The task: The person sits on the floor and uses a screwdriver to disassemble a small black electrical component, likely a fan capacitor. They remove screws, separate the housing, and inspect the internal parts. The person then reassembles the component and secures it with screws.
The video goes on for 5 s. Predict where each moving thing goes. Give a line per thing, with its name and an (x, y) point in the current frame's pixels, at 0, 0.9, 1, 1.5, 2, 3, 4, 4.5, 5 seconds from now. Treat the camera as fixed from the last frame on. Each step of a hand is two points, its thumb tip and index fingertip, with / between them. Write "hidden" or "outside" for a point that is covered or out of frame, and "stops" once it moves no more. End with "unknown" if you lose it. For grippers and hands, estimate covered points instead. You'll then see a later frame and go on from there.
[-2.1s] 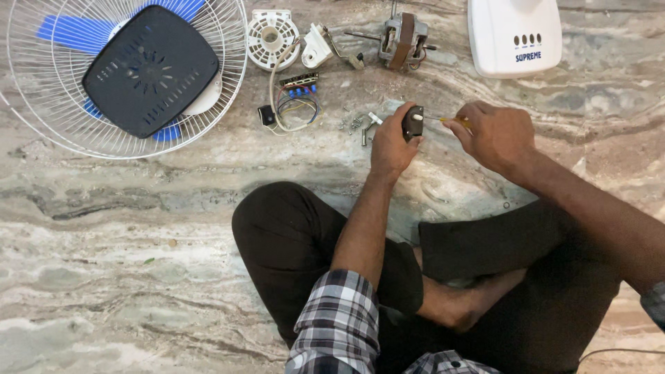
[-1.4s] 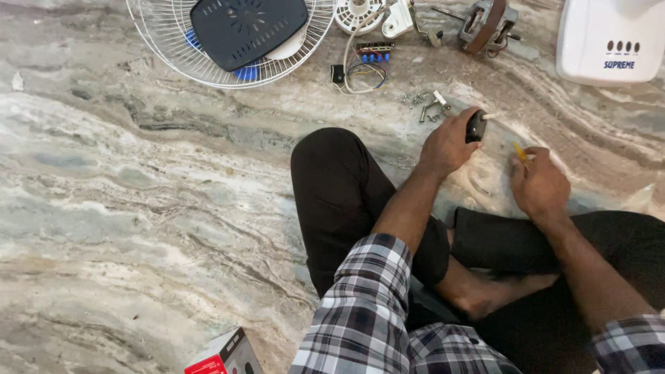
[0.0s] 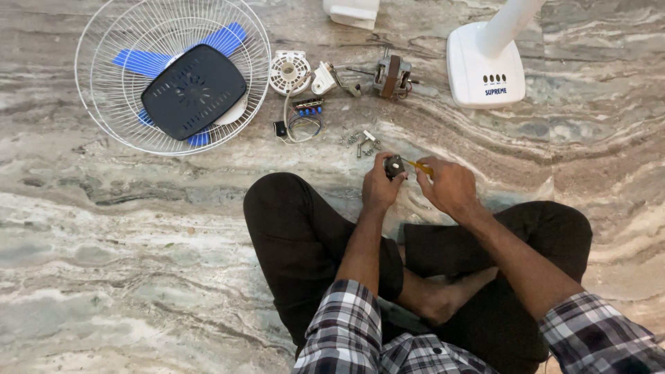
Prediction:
small black plastic fan component: (394, 166) (391, 175) (390, 173) (389, 177) (392, 135) (420, 64) (411, 81) (408, 84) (418, 93)
yellow-handled screwdriver: (421, 167) (414, 180) (415, 178) (415, 178) (426, 145) (451, 72) (444, 88) stops
left hand: (406, 174)/(389, 155) (405, 184)/(385, 162) (404, 185)/(384, 162) (402, 186)/(384, 165) (402, 147)/(390, 119) (426, 78)/(423, 42) (418, 93)/(414, 63) (422, 100)/(410, 61) (434, 111)/(416, 72)
right hand: (417, 170)/(420, 162) (413, 186)/(415, 172) (412, 186)/(414, 173) (415, 183)/(414, 171) (424, 153)/(428, 139) (459, 79)/(457, 78) (446, 100)/(463, 94) (442, 93)/(451, 89) (444, 102)/(460, 93)

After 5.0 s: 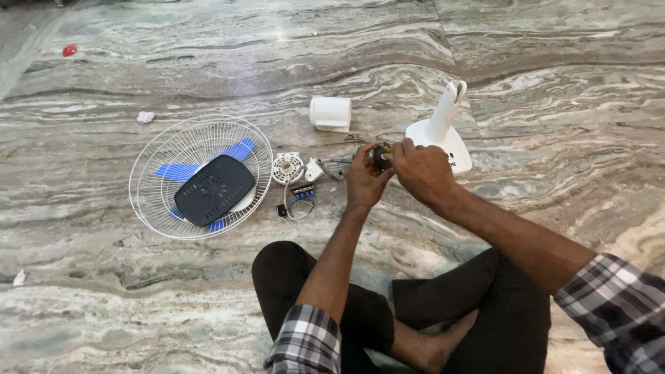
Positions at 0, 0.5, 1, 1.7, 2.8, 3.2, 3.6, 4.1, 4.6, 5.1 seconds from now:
small black plastic fan component: (380, 158) (369, 158) (379, 167) (407, 162) (409, 163) (409, 164) (407, 166) (408, 167) (403, 185) (384, 212)
yellow-handled screwdriver: (390, 150) (421, 140) (408, 159) (428, 162) (429, 165) (429, 166) (428, 167) (428, 167) (416, 187) (397, 212)
left hand: (394, 170)/(376, 144) (381, 170)/(362, 145) (393, 178)/(377, 151) (377, 163)/(383, 165) (376, 164)/(383, 162) (381, 168)/(377, 177) (360, 163)/(373, 163) (365, 163)/(376, 165) (370, 181)/(368, 188) (389, 231)/(373, 197)
right hand: (393, 160)/(403, 153) (424, 145)/(431, 151) (391, 177)/(399, 162) (410, 168)/(413, 165) (412, 169)/(414, 169) (411, 171)/(413, 171) (411, 171)/(414, 171) (411, 172)/(414, 171) (404, 190)/(405, 194) (387, 214)/(389, 217)

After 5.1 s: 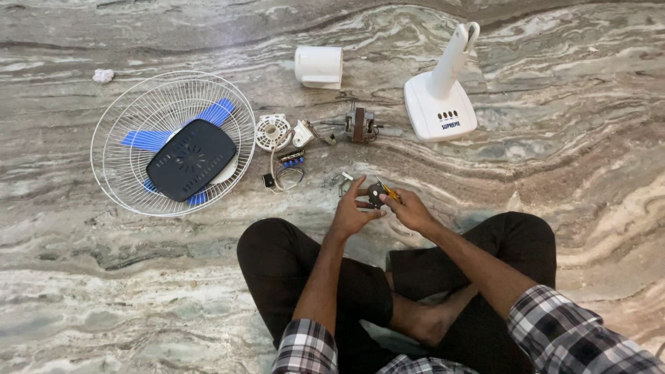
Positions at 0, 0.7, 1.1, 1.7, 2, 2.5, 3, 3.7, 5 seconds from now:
small black plastic fan component: (376, 193) (367, 189) (367, 186) (366, 188) (371, 186) (371, 192) (391, 187) (393, 181) (385, 176)
yellow-handled screwdriver: (391, 192) (410, 194) (409, 192) (406, 189) (404, 190) (405, 190) (407, 189) (409, 185) (415, 182)
left hand: (382, 213)/(364, 177) (371, 202)/(366, 177) (367, 197)/(365, 174) (371, 196)/(363, 177) (379, 196)/(358, 176) (377, 204)/(362, 179) (373, 203)/(361, 182) (371, 202)/(361, 185) (387, 195)/(368, 168)
right hand: (380, 196)/(382, 198) (396, 203)/(404, 208) (397, 192)/(409, 210) (394, 188)/(408, 207) (395, 192)/(390, 191) (387, 195)/(388, 194) (404, 194)/(411, 189) (406, 190)/(411, 183) (399, 188)/(403, 192)

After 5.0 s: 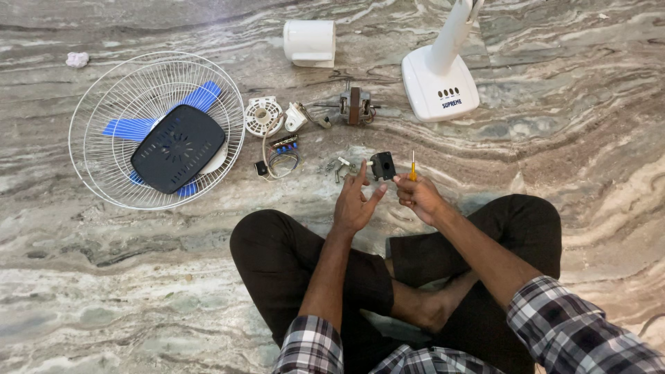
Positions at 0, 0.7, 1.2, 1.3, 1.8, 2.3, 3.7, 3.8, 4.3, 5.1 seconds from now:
small black plastic fan component: (382, 166) (373, 178) (376, 179) (377, 178) (414, 165) (405, 169) (394, 176) (394, 172) (396, 174) (380, 181)
yellow-handled screwdriver: (414, 171) (402, 179) (399, 180) (398, 177) (417, 176) (408, 177) (408, 198) (416, 181) (416, 186) (400, 192)
left hand: (384, 187)/(364, 159) (360, 183)/(357, 178) (363, 184)/(359, 179) (365, 186)/(359, 179) (368, 191)/(361, 186) (368, 191)/(361, 186) (366, 191)/(359, 187) (366, 191)/(359, 187) (366, 191)/(359, 186) (369, 190)/(365, 181)
right hand: (397, 178)/(401, 182) (386, 186)/(388, 190) (388, 183)/(391, 194) (389, 178)/(394, 188) (422, 177)/(425, 180) (417, 180)/(421, 182) (408, 184)/(405, 187) (407, 182)/(406, 186) (405, 187)/(406, 189) (392, 189)/(396, 189)

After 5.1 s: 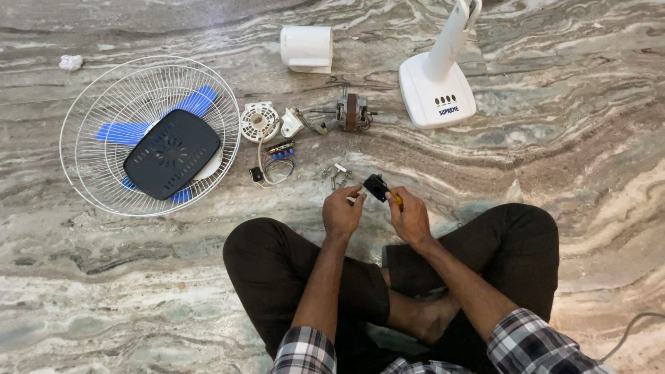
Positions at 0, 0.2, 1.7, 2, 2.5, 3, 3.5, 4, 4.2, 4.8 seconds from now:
small black plastic fan component: (376, 187) (376, 188) (399, 178) (398, 178) (398, 179) (399, 177) (386, 174) (378, 174) stops
yellow-handled screwdriver: (396, 198) (397, 201) (404, 190) (402, 190) (401, 189) (401, 187) (414, 177) (403, 177) (405, 177) (399, 180)
left hand: (365, 196)/(361, 187) (366, 194)/(362, 190) (363, 194)/(359, 191) (364, 195)/(360, 191) (360, 193)/(357, 191) (361, 192)/(359, 190) (362, 191)/(356, 182) (365, 192)/(355, 164) (363, 194)/(347, 165) (366, 200)/(354, 165)
right hand: (388, 194)/(392, 195) (388, 195)/(392, 195) (408, 195)/(410, 187) (409, 197)/(411, 188) (406, 191)/(411, 186) (404, 195)/(411, 191) (404, 181)/(401, 191) (394, 180)/(391, 191) (394, 179)/(391, 190) (387, 183)/(386, 192)

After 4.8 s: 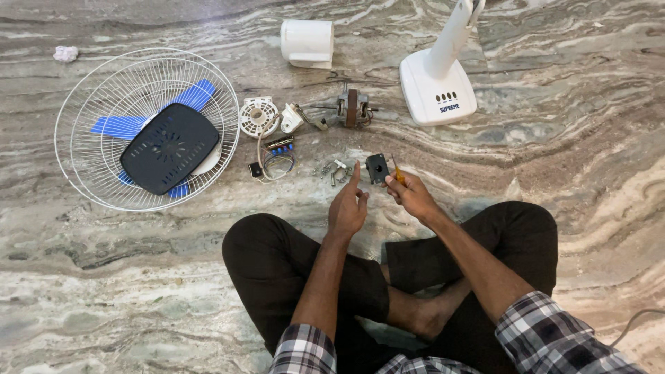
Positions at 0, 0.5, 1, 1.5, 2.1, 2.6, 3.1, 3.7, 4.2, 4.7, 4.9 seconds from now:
small black plastic fan component: (377, 168) (373, 172) (383, 168) (395, 166) (395, 166) (395, 166) (395, 166) (392, 163) (375, 161) (383, 156) (383, 156)
yellow-handled screwdriver: (399, 176) (391, 183) (399, 179) (415, 184) (414, 193) (417, 191) (407, 178) stops
left hand: (367, 195)/(355, 160) (368, 196)/(354, 161) (370, 199)/(349, 163) (369, 197)/(353, 175) (372, 200)/(360, 203) (362, 186)/(357, 188) (359, 181)/(353, 191) (361, 185)/(352, 184) (361, 186)/(352, 186) (365, 193)/(354, 188) (381, 214)/(369, 193)
right hand: (388, 178)/(387, 188) (382, 186)/(389, 192) (389, 180)/(392, 187) (407, 185)/(406, 191) (408, 196)/(409, 199) (410, 192)/(412, 196) (410, 189)/(426, 171) (394, 180)/(401, 160) (389, 181)/(381, 161) (395, 195)/(414, 168) (392, 191)/(406, 172)

